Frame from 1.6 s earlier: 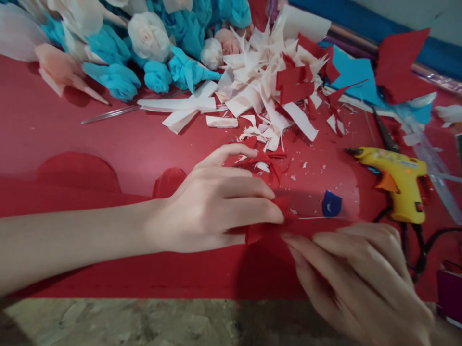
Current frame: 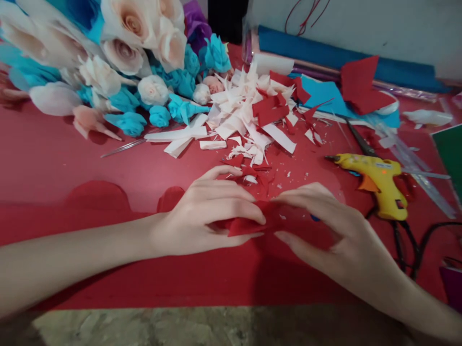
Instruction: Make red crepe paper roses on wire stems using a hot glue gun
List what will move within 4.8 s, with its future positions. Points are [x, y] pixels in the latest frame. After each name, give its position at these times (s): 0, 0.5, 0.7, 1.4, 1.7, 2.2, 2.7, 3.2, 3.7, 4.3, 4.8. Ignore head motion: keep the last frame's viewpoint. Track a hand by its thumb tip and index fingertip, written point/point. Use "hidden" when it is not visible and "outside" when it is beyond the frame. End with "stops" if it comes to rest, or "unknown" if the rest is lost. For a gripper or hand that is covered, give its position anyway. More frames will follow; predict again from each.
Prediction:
red crepe paper rose on wire stem: [247, 225] [247, 226] [247, 225] [246, 220] [248, 216] [247, 215] [243, 209] [248, 209] [244, 209] [246, 213] [250, 214]
left hand: [258, 232]/[259, 222] [258, 233]/[262, 224] [258, 231]/[262, 225] [258, 230]/[264, 221] [257, 233]/[274, 209] [259, 230]/[268, 216] [250, 220]/[261, 210] [263, 223]/[261, 210] [258, 222]/[265, 208] [259, 228]/[267, 215] [261, 234]/[270, 213]
right hand: [280, 228]/[278, 204] [277, 228]/[276, 216] [281, 228]/[277, 217] [282, 229]/[275, 219] [279, 227]/[272, 219] [283, 228]/[277, 217] unknown

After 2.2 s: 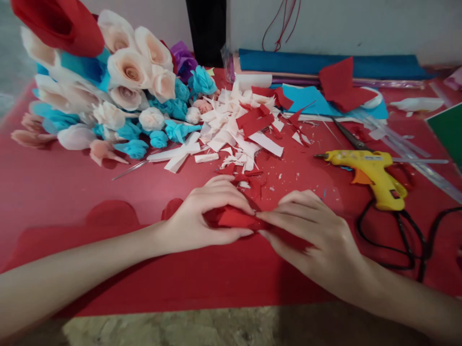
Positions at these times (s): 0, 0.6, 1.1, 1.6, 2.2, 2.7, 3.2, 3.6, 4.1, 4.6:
red crepe paper rose on wire stem: [237, 218] [234, 213] [238, 212] [234, 213] [235, 216] [239, 217] [238, 218] [238, 217] [237, 221] [238, 233]
left hand: [249, 231]/[254, 217] [242, 223]/[249, 212] [253, 224]/[250, 212] [248, 224]/[252, 210] [249, 229]/[254, 217] [252, 235]/[257, 214] [249, 231]/[256, 215] [250, 231]/[255, 218] [251, 235]/[253, 225] [249, 246]/[253, 234]
right hand: [269, 227]/[263, 217] outside unknown

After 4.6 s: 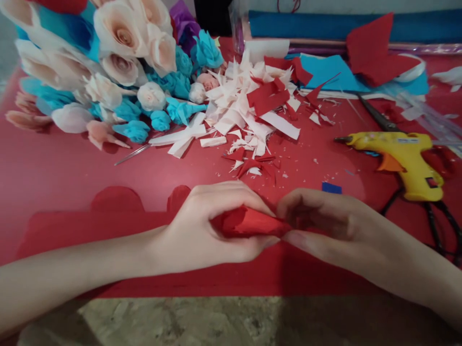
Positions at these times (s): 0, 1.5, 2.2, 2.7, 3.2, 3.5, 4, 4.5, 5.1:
red crepe paper rose on wire stem: [251, 222] [249, 217] [249, 219] [251, 216] stops
left hand: [265, 237]/[270, 224] [268, 233]/[276, 223] [273, 236]/[272, 225] [274, 239]/[268, 230] [270, 232]/[267, 224] stops
right hand: [284, 234]/[280, 227] [299, 227]/[296, 214] [298, 229]/[287, 229] [295, 222]/[295, 231] [306, 217]/[295, 215] [304, 225]/[289, 222] [298, 216]/[299, 223] [298, 218]/[291, 220] [315, 205]/[314, 212]

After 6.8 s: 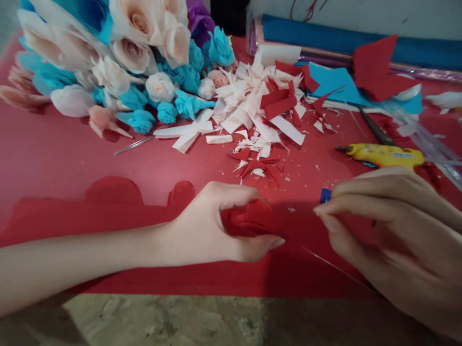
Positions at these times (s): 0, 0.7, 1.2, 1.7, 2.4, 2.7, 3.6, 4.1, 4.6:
red crepe paper rose on wire stem: [255, 217] [253, 217] [254, 215] [253, 212] [254, 212] [255, 212] [261, 221] [262, 225] [265, 224]
left hand: [278, 238]/[270, 233] [277, 237]/[274, 225] [274, 233]/[272, 224] [273, 234]/[269, 225] [274, 233]/[270, 224] [275, 234]/[272, 225] [275, 242]/[274, 233] [275, 242]/[268, 238] [277, 244]/[272, 235]
right hand: [324, 210]/[323, 217] [325, 215]/[315, 226] [345, 234]/[351, 248] [325, 219]/[336, 228] [324, 178]/[328, 179] [300, 216]/[287, 178] [276, 233]/[265, 207] [272, 232]/[263, 208] [283, 235]/[277, 206]

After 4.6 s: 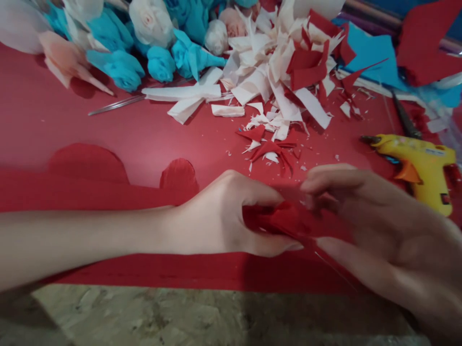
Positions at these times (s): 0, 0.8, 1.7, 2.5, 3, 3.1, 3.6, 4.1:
red crepe paper rose on wire stem: [282, 219] [280, 217] [281, 214] [280, 215] [279, 214] [278, 214] [281, 213] [276, 211]
left hand: [298, 245]/[289, 232] [294, 243]/[297, 234] [299, 239]/[285, 233] [299, 242]/[285, 238] [292, 239]/[286, 234] [294, 238]/[289, 233] [300, 236]/[281, 229] [300, 237]/[289, 221]
right hand: [311, 237]/[308, 199] [313, 230]/[300, 232] [315, 221]/[313, 222] [331, 215]/[334, 218] [309, 229]/[303, 222] [302, 231]/[301, 226] [308, 213]/[310, 218] [339, 196]/[330, 206]

